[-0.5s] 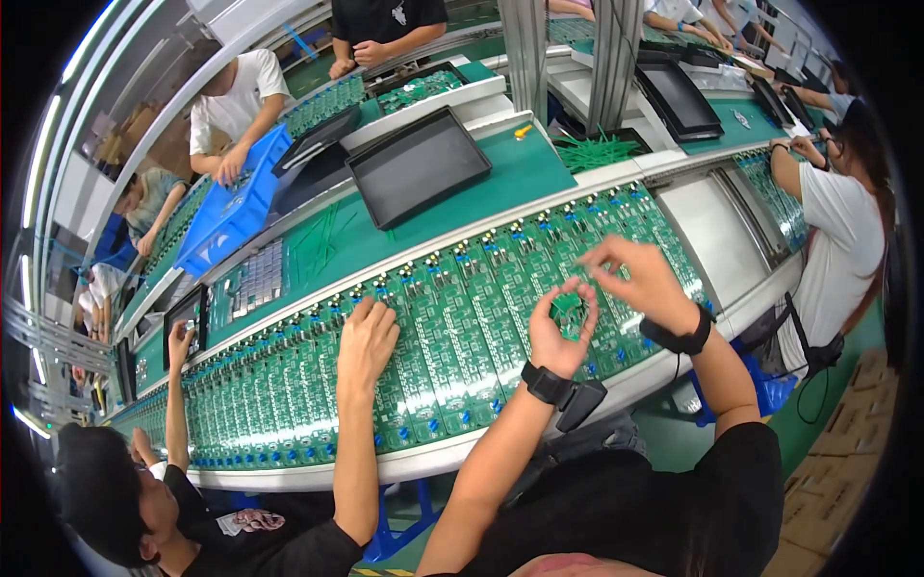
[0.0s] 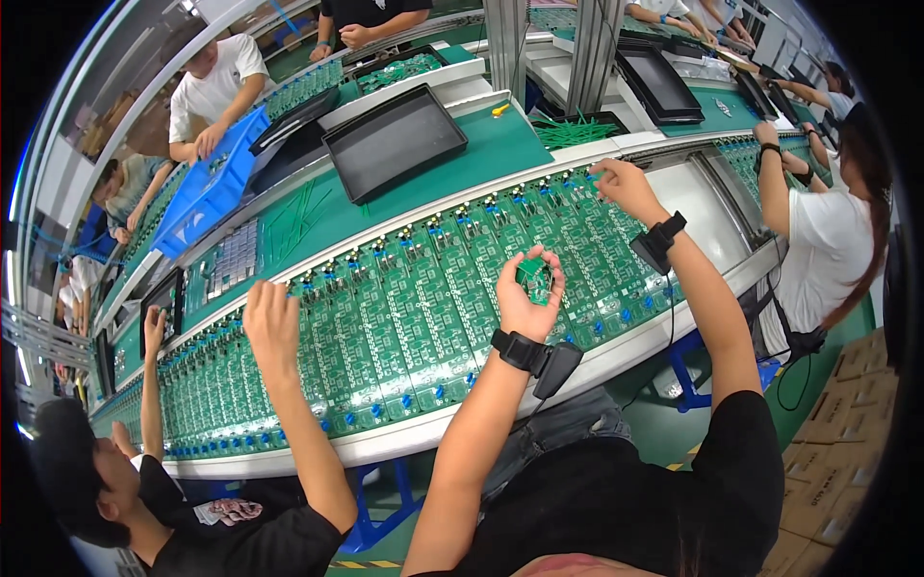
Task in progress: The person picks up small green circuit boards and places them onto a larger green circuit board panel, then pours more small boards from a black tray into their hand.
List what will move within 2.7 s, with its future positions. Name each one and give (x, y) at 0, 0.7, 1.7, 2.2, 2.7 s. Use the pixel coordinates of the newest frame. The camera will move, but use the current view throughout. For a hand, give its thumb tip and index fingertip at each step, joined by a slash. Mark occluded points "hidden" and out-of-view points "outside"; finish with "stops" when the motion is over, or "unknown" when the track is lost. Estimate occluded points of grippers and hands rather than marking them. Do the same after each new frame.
small green circuit board: (595, 177) (585, 184) (569, 183) hidden hidden
right hand: (598, 186)/(593, 178) (590, 191)/(586, 181) (572, 199)/(571, 184) (545, 270)/(540, 253) (559, 209)/(555, 194)

